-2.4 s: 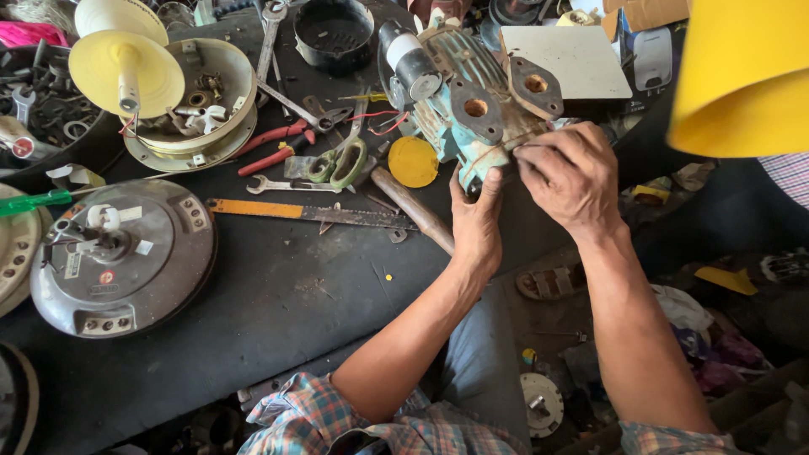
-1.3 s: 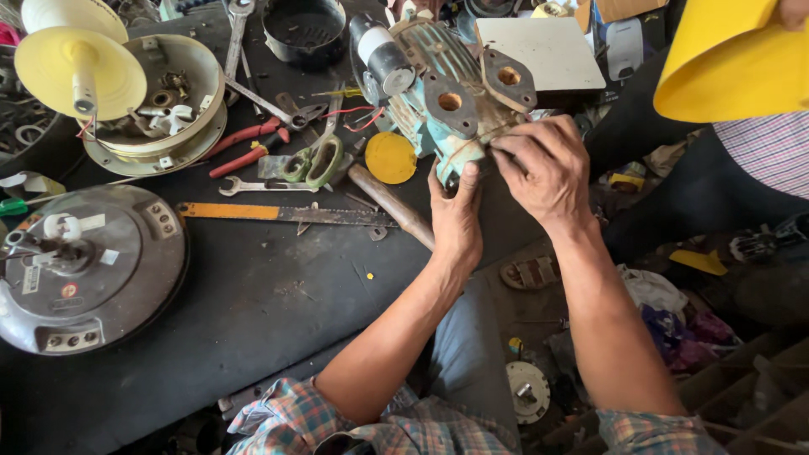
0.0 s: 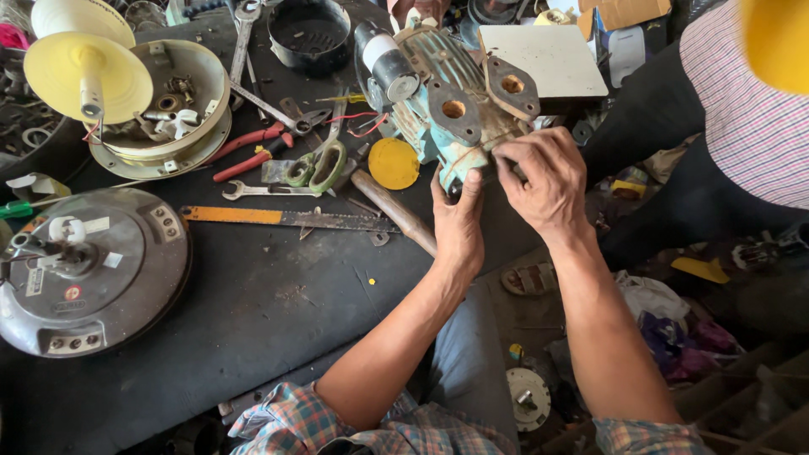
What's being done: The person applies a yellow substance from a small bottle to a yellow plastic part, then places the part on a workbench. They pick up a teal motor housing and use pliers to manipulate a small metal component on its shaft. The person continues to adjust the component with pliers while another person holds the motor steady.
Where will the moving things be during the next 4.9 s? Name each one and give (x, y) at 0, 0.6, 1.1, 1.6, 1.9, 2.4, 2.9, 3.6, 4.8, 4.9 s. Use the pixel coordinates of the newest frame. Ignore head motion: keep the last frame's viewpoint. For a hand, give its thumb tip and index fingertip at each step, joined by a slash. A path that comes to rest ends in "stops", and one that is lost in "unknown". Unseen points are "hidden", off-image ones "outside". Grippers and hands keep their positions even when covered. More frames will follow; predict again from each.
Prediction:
right hand: (499, 155)/(503, 149) (500, 154)/(507, 148) (542, 131)/(550, 125) (521, 160)/(521, 166) (523, 162)/(533, 164) (521, 160)/(528, 169) (523, 159)/(525, 165) stops

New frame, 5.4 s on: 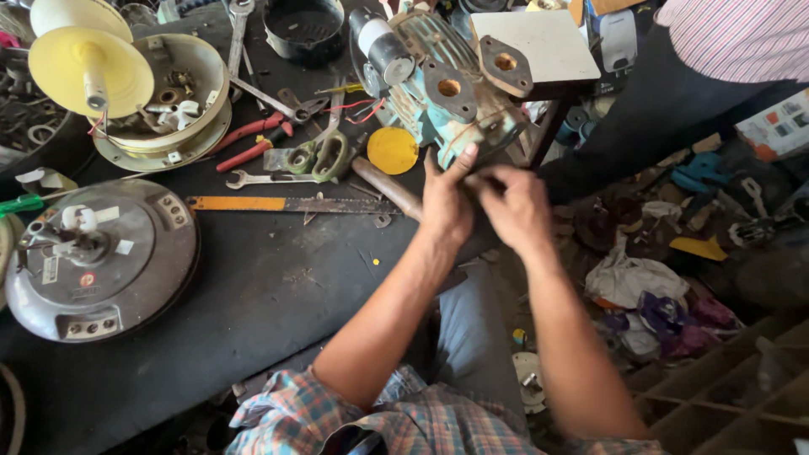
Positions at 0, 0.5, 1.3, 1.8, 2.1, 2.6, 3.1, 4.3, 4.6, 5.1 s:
left hand: (468, 152)/(447, 137) (421, 144)/(456, 142) (405, 148)/(449, 145) stops
right hand: (475, 178)/(485, 174) (461, 174)/(458, 185) (460, 182)/(455, 183) (463, 177)/(460, 181) (458, 180)/(461, 177) (463, 171)/(462, 174) (465, 165)/(460, 175) (466, 171)/(462, 181) (454, 175)/(450, 182) (464, 170)/(457, 179)

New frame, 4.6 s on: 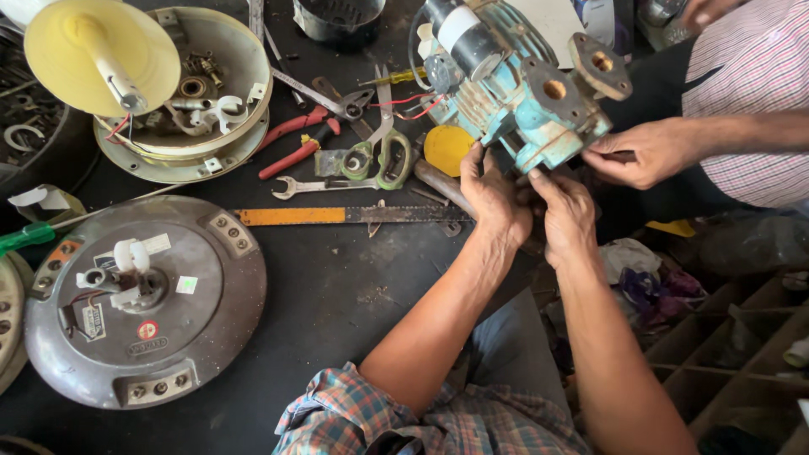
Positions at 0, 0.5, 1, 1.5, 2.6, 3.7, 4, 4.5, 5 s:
red-handled pliers: (315, 128) (315, 128) (315, 128) (315, 128) (315, 128) (315, 128) (315, 128) (325, 115) (290, 100)
left hand: (473, 147)/(506, 129) (474, 148)/(510, 134) (476, 149)/(509, 135) (478, 149)/(512, 137) (479, 151)/(513, 137) (485, 160)/(522, 158) (500, 162)/(540, 167) (335, 129)/(318, 77) (297, 129)/(290, 59)
right hand: (534, 175)/(525, 183) (543, 169)/(531, 178) (544, 169)/(536, 177) (547, 165)/(537, 175) (545, 168)/(537, 177) (548, 177)/(541, 180) (555, 194)/(547, 197) (622, 305)/(604, 300) (607, 329)/(589, 328)

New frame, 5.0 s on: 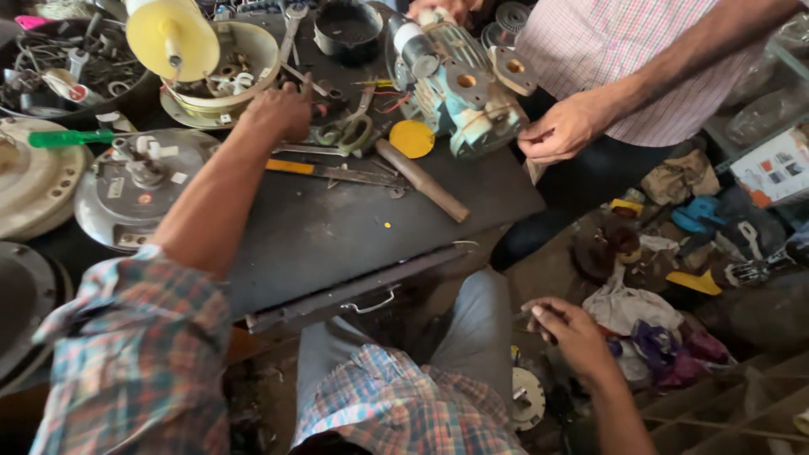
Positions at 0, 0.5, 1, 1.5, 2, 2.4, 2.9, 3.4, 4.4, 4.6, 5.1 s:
red-handled pliers: (307, 107) (418, 215) (530, 274) (516, 223) (511, 220) (519, 226) (516, 218) (521, 227) (519, 220) (521, 221) (520, 228)
left hand: (300, 119)/(304, 74) (407, 265)/(399, 184) (500, 234)/(484, 190) (492, 196)/(502, 183) (484, 189)/(495, 179) (487, 183)/(495, 176) (486, 180)/(494, 171) (492, 182)/(497, 179) stops
right hand: (537, 309)/(525, 311) (441, 304)/(442, 257) (519, 310)/(538, 282) (517, 256)/(524, 216) (505, 260)/(512, 222) (520, 242)/(513, 234) (517, 265)/(522, 241) (542, 240)/(542, 234) (513, 260)/(536, 221) (528, 270)/(531, 240) (543, 256)/(538, 245)

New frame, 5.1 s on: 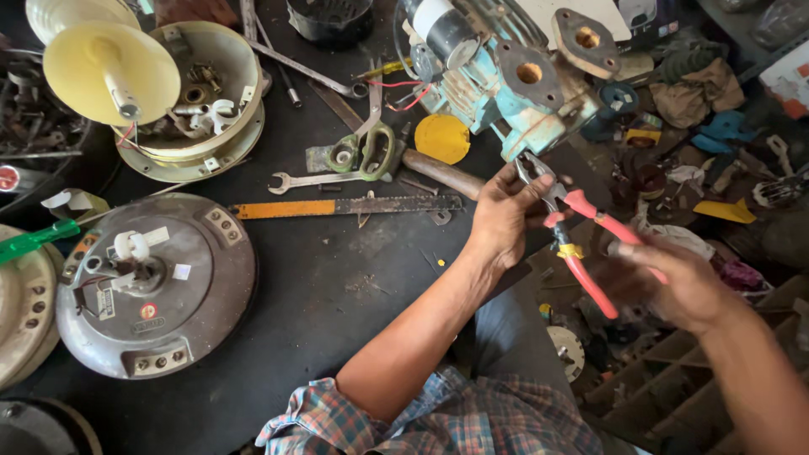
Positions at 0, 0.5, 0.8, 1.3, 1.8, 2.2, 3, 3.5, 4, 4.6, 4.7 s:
red-handled pliers: (571, 219) (567, 217) (574, 218) (573, 215) (570, 222) (616, 217) (633, 177) (626, 178) (627, 173) (617, 175) (616, 175)
left hand: (548, 176)/(546, 171) (549, 176)/(545, 162) (553, 180)/(545, 168) (554, 178)/(546, 167) (565, 190)/(553, 182) (591, 182)/(596, 168) (591, 156)/(596, 127) (590, 145)/(595, 131) (590, 143)/(593, 123) (590, 145)/(587, 135) (595, 151)/(590, 133)
right hand: (618, 261)/(607, 245) (591, 286)/(593, 274) (623, 257)/(608, 246) (592, 285)/(597, 257) (624, 282)/(588, 269) (631, 282)/(638, 245) (668, 223)/(683, 185) (656, 224)/(631, 219) (650, 228)/(661, 200) (651, 234)/(626, 218) (656, 242)/(634, 212)

